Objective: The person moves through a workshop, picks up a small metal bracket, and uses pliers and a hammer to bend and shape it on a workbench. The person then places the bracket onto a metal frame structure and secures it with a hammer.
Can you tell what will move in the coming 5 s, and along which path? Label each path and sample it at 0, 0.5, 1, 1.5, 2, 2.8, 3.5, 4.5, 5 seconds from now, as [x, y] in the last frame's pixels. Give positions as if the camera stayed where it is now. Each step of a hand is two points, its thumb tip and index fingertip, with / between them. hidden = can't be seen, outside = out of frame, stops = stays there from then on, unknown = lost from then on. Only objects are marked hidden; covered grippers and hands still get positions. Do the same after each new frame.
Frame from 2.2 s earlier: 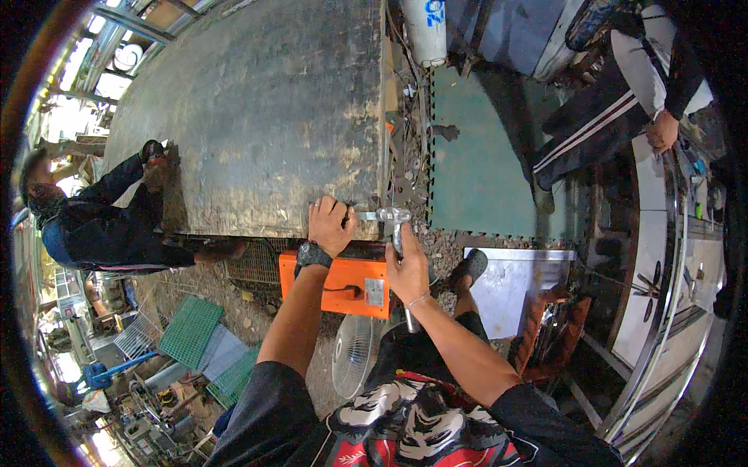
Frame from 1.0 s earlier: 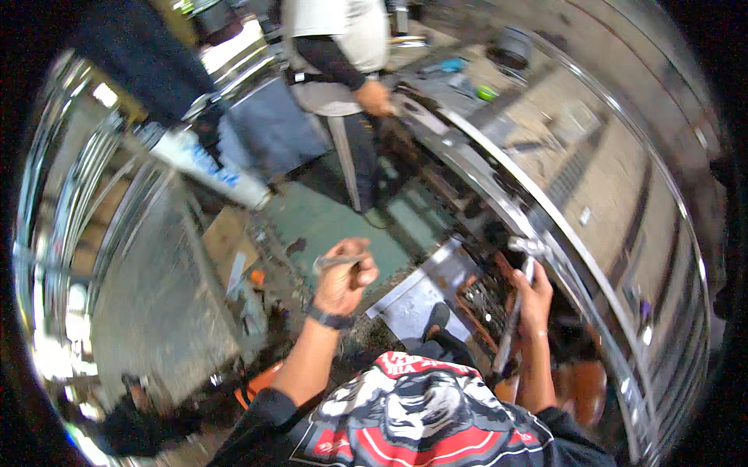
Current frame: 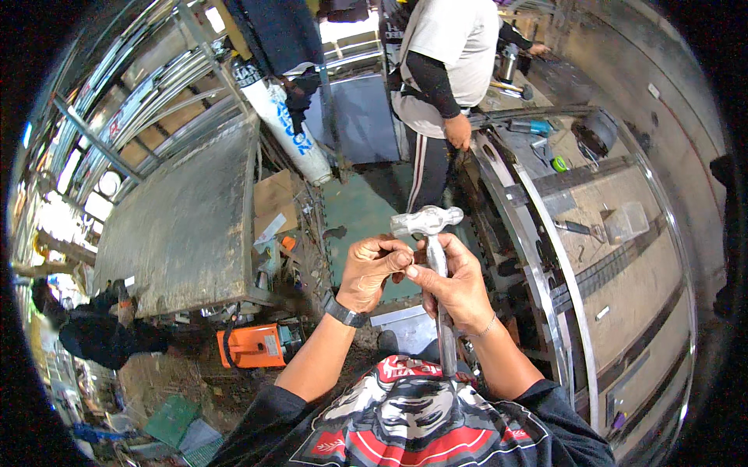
steel ball-peen hammer: [438, 269] [489, 292] [612, 363] [600, 331] [608, 308] [274, 245] [237, 252] [215, 224] [215, 224]
small bent metal bracket: [383, 252] [435, 262] [462, 286] [419, 301] [369, 316] [287, 322] [262, 311] [259, 289] [290, 278]
small bent metal strip: hidden [465, 270] hidden hidden hidden hidden hidden [237, 264] [244, 277]
left hand: [403, 255]/[406, 254] [431, 278]/[438, 251] [454, 285]/[454, 274] [409, 299]/[408, 293] [361, 314]/[359, 311] [280, 324]/[280, 322] [262, 315]/[262, 320] [251, 290]/[261, 292] [282, 280]/[292, 280]
right hand: [409, 270]/[421, 249] [472, 276]/[489, 266] [612, 332]/[610, 339] [593, 326]/[595, 316] [602, 317]/[605, 311] [273, 252]/[277, 247] [243, 264]/[244, 262] [232, 249]/[226, 250] [246, 274]/[242, 280]

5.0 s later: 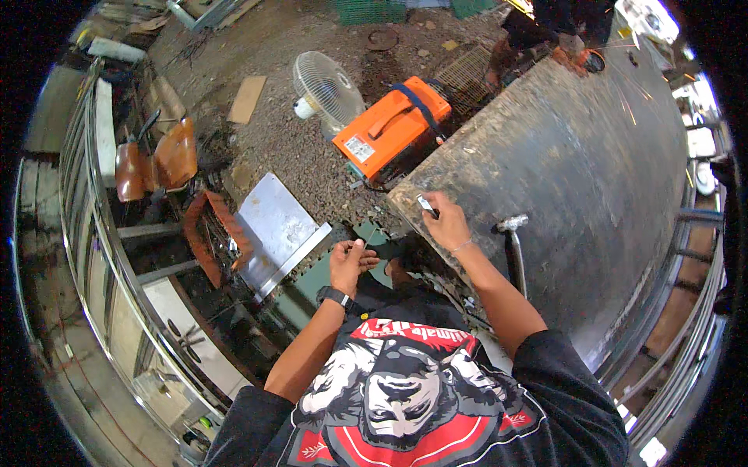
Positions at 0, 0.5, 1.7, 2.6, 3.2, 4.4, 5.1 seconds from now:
small bent metal bracket: [356, 248] [359, 249] [392, 218] [386, 218] [413, 238] [405, 218] [407, 217]
small bent metal strip: [425, 204] [399, 194] [418, 196] [411, 210] [429, 234] [423, 216] [424, 214]
left hand: [360, 239]/[358, 244] [363, 239]/[363, 244] [400, 219]/[385, 190] [393, 223]/[384, 193] [414, 232]/[414, 238] [401, 217]/[397, 214] [400, 212]/[398, 215]
right hand: [425, 211]/[427, 198] [409, 205]/[408, 193] [419, 194]/[421, 201] [416, 211]/[415, 199] [435, 244]/[436, 233] [434, 228]/[434, 211] [435, 228]/[437, 214]

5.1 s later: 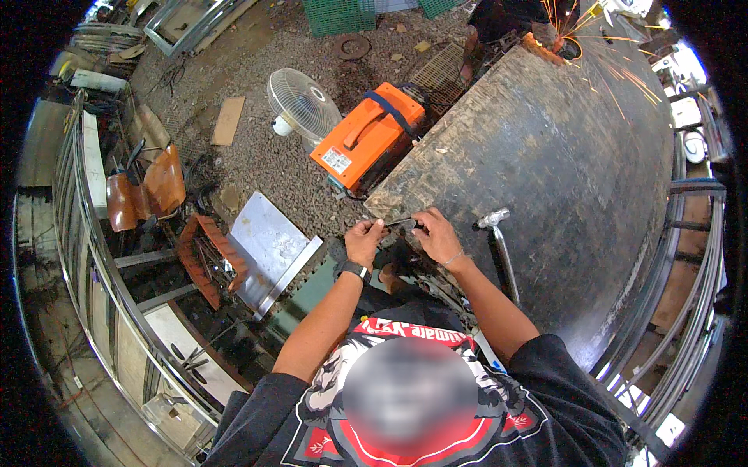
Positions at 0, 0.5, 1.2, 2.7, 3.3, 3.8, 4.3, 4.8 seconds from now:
small bent metal bracket: [388, 224] [388, 225] [389, 226] [361, 225] [369, 211] stops
small bent metal strip: [404, 219] [406, 221] [406, 223] [401, 228] [387, 209] stops
left hand: [381, 220]/[379, 223] [381, 220]/[381, 223] [382, 220]/[382, 225] [370, 228]/[358, 213] [372, 215]/[365, 198] stops
right hand: [416, 232]/[416, 218] [416, 232]/[416, 219] [416, 234]/[416, 219] [414, 238]/[413, 223] [398, 222]/[396, 206] stops

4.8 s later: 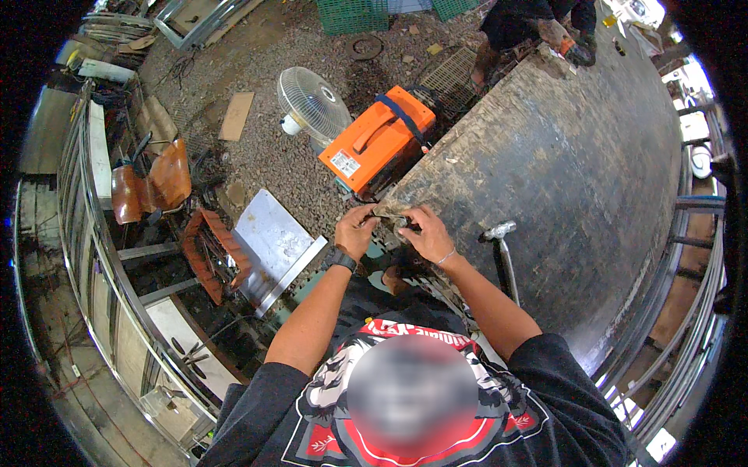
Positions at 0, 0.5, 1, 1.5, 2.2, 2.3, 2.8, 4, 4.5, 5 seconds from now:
steel ball-peen hammer: [505, 257] [505, 257] [505, 257] [505, 257] [505, 257] [505, 257] [510, 258] [436, 267] [429, 268] [467, 253]
small bent metal bracket: [380, 215] [379, 214] [380, 214] [381, 212] [410, 245] [411, 241] [407, 244] [406, 243] [407, 241] [409, 236]
left hand: [378, 219]/[373, 204] [376, 219]/[372, 204] [377, 219]/[373, 205] [378, 219]/[372, 201] [412, 251]/[414, 250] [412, 249]/[413, 249] [406, 247]/[407, 251] [408, 241]/[409, 245] [409, 242]/[410, 246] [406, 242]/[407, 251]
right hand: [403, 232]/[403, 215] [403, 230]/[405, 214] [402, 230]/[404, 214] [405, 226]/[407, 210] [419, 243]/[413, 232] [415, 242]/[412, 229] [505, 270]/[522, 264] [437, 282]/[444, 257] [434, 282]/[441, 257] [465, 273]/[475, 255]

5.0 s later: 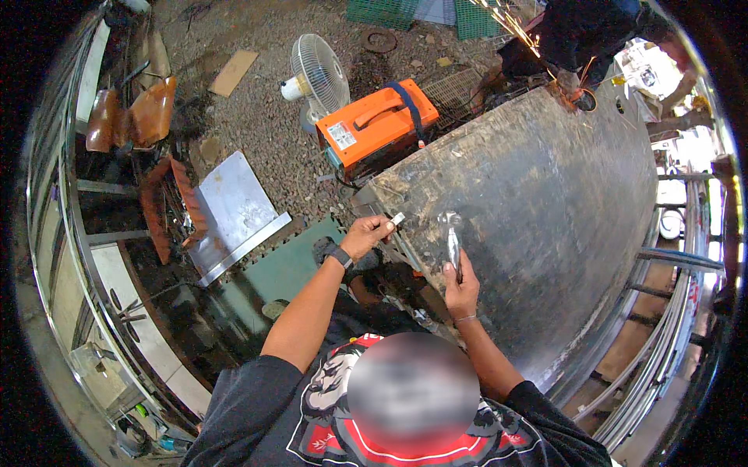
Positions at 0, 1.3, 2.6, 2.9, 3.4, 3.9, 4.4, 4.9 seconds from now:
steel ball-peen hammer: [453, 245] [474, 238] [437, 244] [451, 239] [433, 244] [439, 245] [456, 243] [486, 238]
left hand: [392, 225]/[389, 235] [384, 211]/[381, 209] [389, 230]/[383, 238] [389, 231]/[384, 239] [389, 229]/[384, 239] [387, 228]/[380, 238] [390, 229]/[387, 232] [385, 222]/[394, 214]
right hand: [447, 266]/[458, 250] [470, 254]/[476, 249] [417, 266]/[441, 237] [419, 258]/[448, 233] [411, 263]/[436, 239] [412, 264]/[439, 243] [428, 259]/[458, 240] [475, 249]/[490, 239]

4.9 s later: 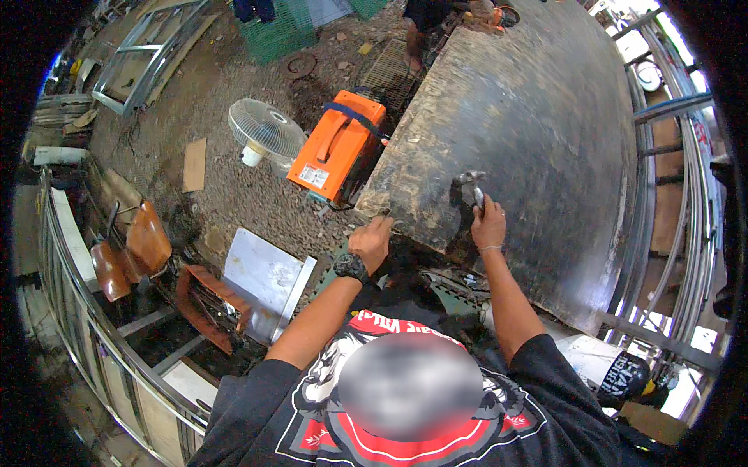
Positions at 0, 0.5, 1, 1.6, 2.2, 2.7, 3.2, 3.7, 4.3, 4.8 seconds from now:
small bent metal bracket: [386, 215] [398, 221] [376, 230] [359, 212] [363, 215] stops
small bent metal strip: hidden [426, 223] [396, 220] [383, 211] stops
left hand: [388, 232]/[391, 222] [395, 234]/[399, 222] [380, 232]/[371, 216] [359, 214]/[353, 199] [369, 219]/[354, 206] [370, 218]/[357, 205] [367, 216]/[355, 202] stops
right hand: [479, 210]/[487, 194] [437, 223]/[438, 212] [407, 216]/[408, 214] [396, 208]/[399, 205] [391, 207]/[396, 205] [388, 197]/[392, 192] [388, 205]/[390, 201] [386, 208]/[387, 204] [397, 216]/[393, 200] [396, 215]/[392, 204]

